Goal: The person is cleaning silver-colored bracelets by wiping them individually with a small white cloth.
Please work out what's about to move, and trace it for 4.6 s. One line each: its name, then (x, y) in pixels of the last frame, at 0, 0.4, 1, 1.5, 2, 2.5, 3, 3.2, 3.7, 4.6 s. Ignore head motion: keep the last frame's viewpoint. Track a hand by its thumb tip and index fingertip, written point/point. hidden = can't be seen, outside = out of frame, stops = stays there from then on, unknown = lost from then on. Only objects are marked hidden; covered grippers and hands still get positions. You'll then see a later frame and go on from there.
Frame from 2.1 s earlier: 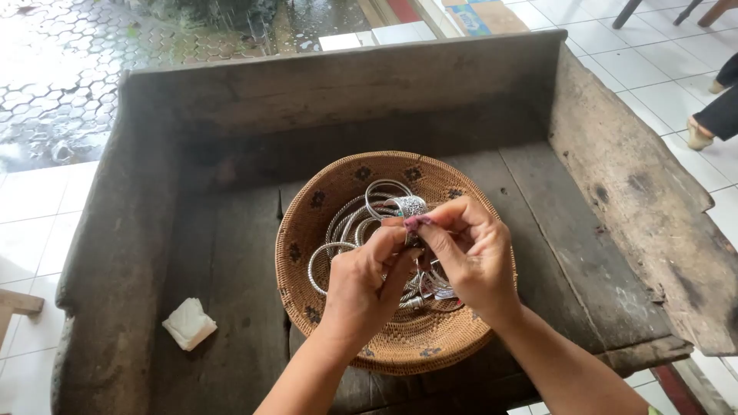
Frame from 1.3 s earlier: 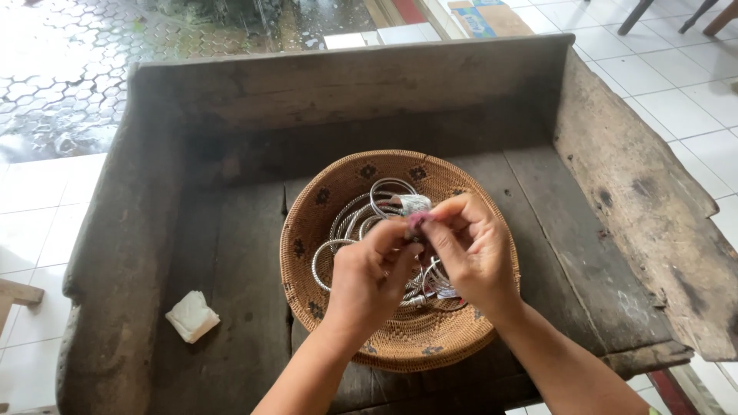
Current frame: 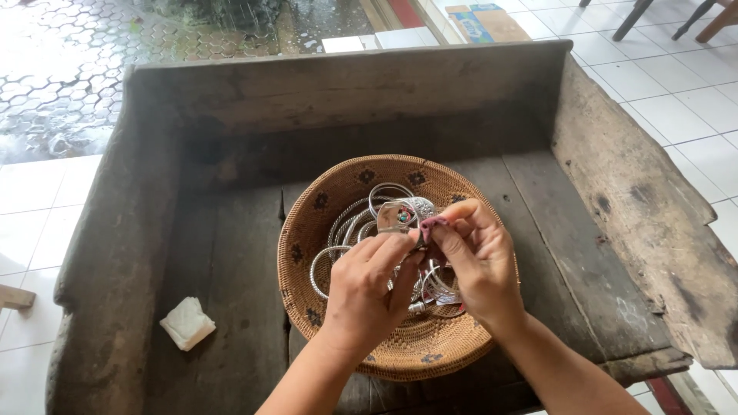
wide engraved silver cuff bracelet: (407, 218) (411, 217) (420, 219) (414, 224) (424, 227) (419, 214) (421, 215) (423, 227) (430, 228) (410, 221)
small maroon polishing cloth: (432, 226) (426, 239) (447, 226) (439, 225) (448, 221) (419, 231) (423, 229) (438, 216) (450, 212) (430, 222)
left hand: (414, 254)/(419, 241) (415, 251)/(411, 251) (431, 262)/(438, 259) (429, 258)/(429, 256) (439, 269)/(429, 240) (416, 247)/(412, 245) (420, 252)/(412, 249) (425, 256)/(421, 255) (433, 262)/(432, 256) (423, 257)/(425, 239)
right hand: (434, 229)/(437, 225) (430, 246)/(437, 240) (454, 220)/(455, 219) (442, 224)/(444, 221) (453, 218)/(453, 221) (421, 238)/(423, 231) (427, 232)/(429, 230) (440, 219)/(446, 213) (455, 207)/(461, 201) (435, 219)/(434, 218)

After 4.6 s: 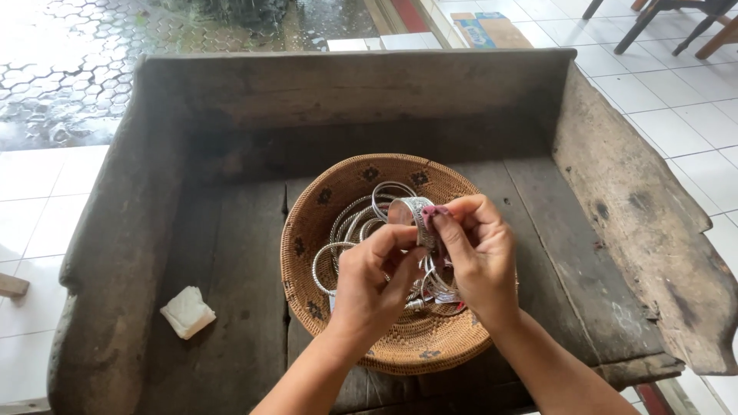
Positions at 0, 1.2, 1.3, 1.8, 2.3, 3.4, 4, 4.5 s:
wide engraved silver cuff bracelet: (414, 218) (412, 211) (419, 211) (412, 223) (418, 231) (409, 217) (416, 239) (446, 274)
small maroon polishing cloth: (434, 219) (411, 230) (419, 224) (427, 218) (430, 216) (415, 231) (443, 220) (453, 233)
left hand: (425, 254)/(428, 236) (412, 241)/(407, 210) (421, 249)/(415, 211) (426, 258)/(414, 207) (422, 261)/(405, 197) (408, 245)/(393, 199) (388, 223)/(385, 185) (430, 283)/(438, 275)
right hand: (438, 216)/(437, 216) (413, 234)/(416, 230) (424, 228)/(425, 226) (427, 215)/(426, 212) (430, 216)/(430, 217) (418, 233)/(417, 224) (444, 220)/(436, 218) (452, 239)/(448, 236)

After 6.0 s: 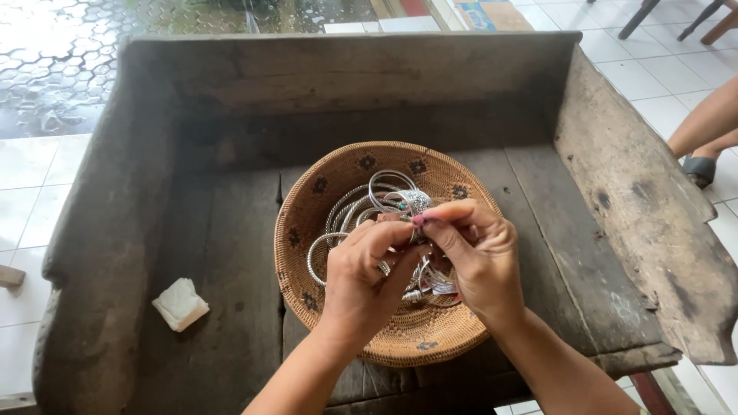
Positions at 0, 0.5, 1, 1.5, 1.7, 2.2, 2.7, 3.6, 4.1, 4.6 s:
wide engraved silver cuff bracelet: (414, 207) (415, 211) (423, 222) (422, 223) (414, 208) (408, 208) (406, 209) (410, 208) (406, 216) (436, 214)
small maroon polishing cloth: (421, 221) (422, 219) (432, 212) (429, 211) (416, 221) (410, 224) (418, 220) (418, 217) (421, 213) (453, 200)
left hand: (424, 247)/(419, 238) (428, 250)/(422, 243) (434, 258)/(433, 247) (432, 258)/(428, 243) (424, 248)/(422, 237) (414, 242)/(415, 234) (415, 240)/(415, 242) (422, 247)/(419, 241) (422, 249)/(420, 248) (432, 247)/(432, 240)
right hand: (426, 225)/(427, 217) (428, 219)/(425, 216) (435, 214)/(437, 206) (435, 213)/(435, 206) (423, 229)/(425, 219) (415, 225)/(416, 220) (425, 223)/(423, 218) (423, 223)/(422, 214) (428, 217)/(427, 211) (454, 194)/(454, 186)

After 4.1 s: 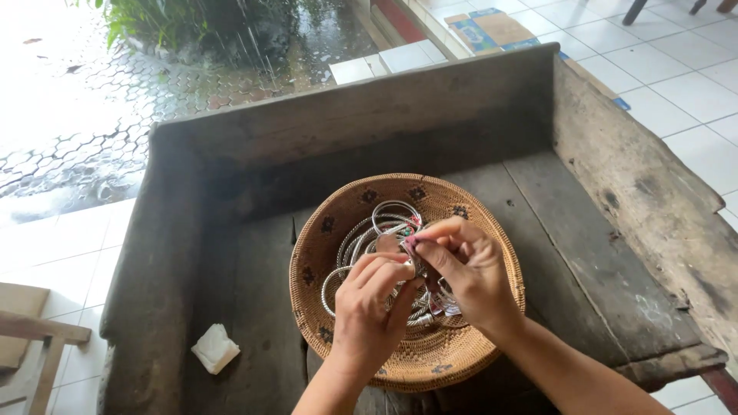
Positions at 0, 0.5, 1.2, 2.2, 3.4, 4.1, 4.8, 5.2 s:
wide engraved silver cuff bracelet: (399, 249) (428, 243) (413, 251) (408, 237) (400, 233) (406, 243) (408, 242) (398, 235)
small maroon polishing cloth: (413, 244) (446, 227) (424, 245) (418, 236) (414, 241) (421, 240) (436, 246) (421, 249)
left hand: (417, 278)/(415, 277) (424, 276)/(425, 269) (418, 276)/(414, 282) (411, 274)/(414, 262) (411, 270)/(409, 261) (409, 279)/(413, 273) (420, 276)/(424, 271) (409, 276)/(412, 269)
right hand: (419, 247)/(418, 242) (445, 221)/(444, 214) (425, 240)/(427, 236) (420, 234)/(421, 232) (421, 247)/(422, 247) (424, 242)/(426, 237) (439, 237)/(439, 232) (424, 255)/(429, 249)

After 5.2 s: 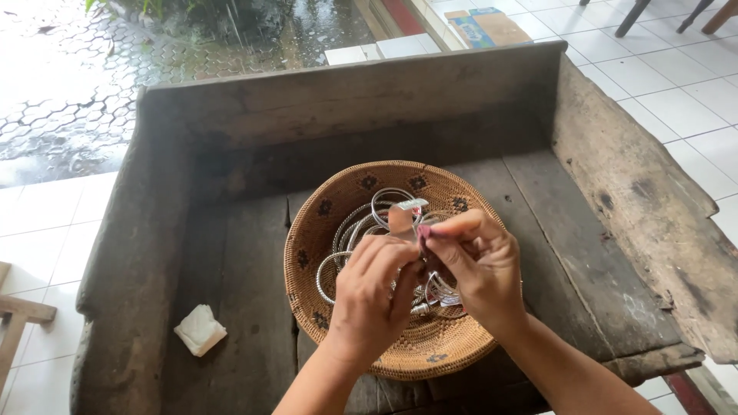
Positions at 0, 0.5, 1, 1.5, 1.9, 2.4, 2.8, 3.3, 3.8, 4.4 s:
wide engraved silver cuff bracelet: (406, 220) (417, 228) (416, 236) (421, 241) (405, 229) (412, 222) (408, 221) (410, 223) (415, 233) (413, 231)
small maroon polishing cloth: (428, 235) (447, 250) (436, 243) (439, 229) (444, 222) (416, 235) (411, 235) (412, 235) (421, 226) (437, 230)
left hand: (416, 262)/(419, 255) (416, 260)/(421, 256) (412, 261)/(416, 259) (425, 265)/(422, 245) (417, 258)/(411, 247) (420, 265)/(419, 230) (413, 262)/(403, 225) (416, 263)/(407, 225) (423, 268)/(420, 223) (418, 263)/(410, 214)
right hand: (431, 242)/(436, 236) (451, 237)/(448, 239) (436, 231)/(437, 224) (444, 221)/(441, 213) (453, 208)/(452, 202) (420, 240)/(422, 235) (415, 243)/(418, 240) (417, 243)/(419, 241) (423, 230)/(425, 227) (443, 207)/(439, 208)

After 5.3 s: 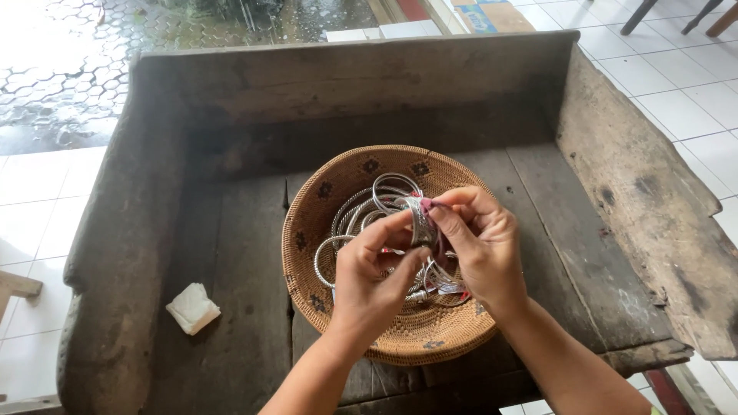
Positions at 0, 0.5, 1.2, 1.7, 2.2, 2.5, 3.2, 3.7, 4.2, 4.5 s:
wide engraved silver cuff bracelet: (419, 221) (414, 216) (407, 209) (409, 208) (409, 215) (407, 218) (424, 232) (420, 227) (423, 243) (410, 224)
small maroon polishing cloth: (431, 210) (424, 212) (417, 221) (425, 221) (420, 225) (433, 216) (452, 223) (456, 202) (433, 208) (423, 222)
left hand: (430, 252)/(421, 213) (424, 249)/(419, 205) (412, 240)/(413, 217) (415, 243)/(414, 231) (420, 247)/(413, 233) (426, 247)/(424, 235) (429, 268)/(424, 210) (432, 261)/(404, 187) (450, 276)/(427, 208) (430, 257)/(400, 187)
right hand: (432, 215)/(434, 208) (427, 219)/(428, 216) (423, 232)/(425, 223) (429, 229)/(433, 225) (425, 238)/(429, 231) (439, 220)/(443, 216) (449, 205)/(446, 195) (465, 197)/(467, 191) (438, 213)/(440, 210) (428, 232)/(426, 225)

